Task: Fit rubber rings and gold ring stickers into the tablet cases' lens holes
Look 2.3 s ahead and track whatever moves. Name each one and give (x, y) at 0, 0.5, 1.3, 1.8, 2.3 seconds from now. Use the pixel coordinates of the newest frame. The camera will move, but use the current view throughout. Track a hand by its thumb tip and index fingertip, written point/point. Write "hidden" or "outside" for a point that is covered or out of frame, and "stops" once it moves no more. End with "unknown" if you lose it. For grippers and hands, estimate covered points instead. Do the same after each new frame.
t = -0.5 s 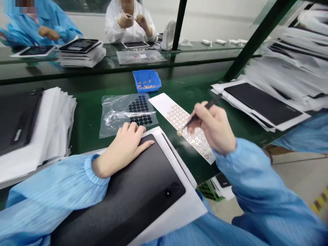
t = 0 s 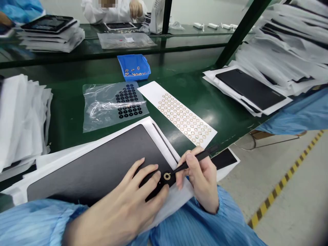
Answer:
black tweezers: (195, 159) (195, 158) (199, 158) (205, 163) (207, 168)
left hand: (161, 203)/(168, 189) (161, 198)/(167, 185) (165, 199)/(168, 182) (168, 194)/(171, 175) (163, 191)/(170, 176)
right hand: (188, 152)/(187, 163) (187, 153)/(187, 163) (188, 154)/(188, 164) (193, 158)/(190, 165) (189, 165)/(188, 168)

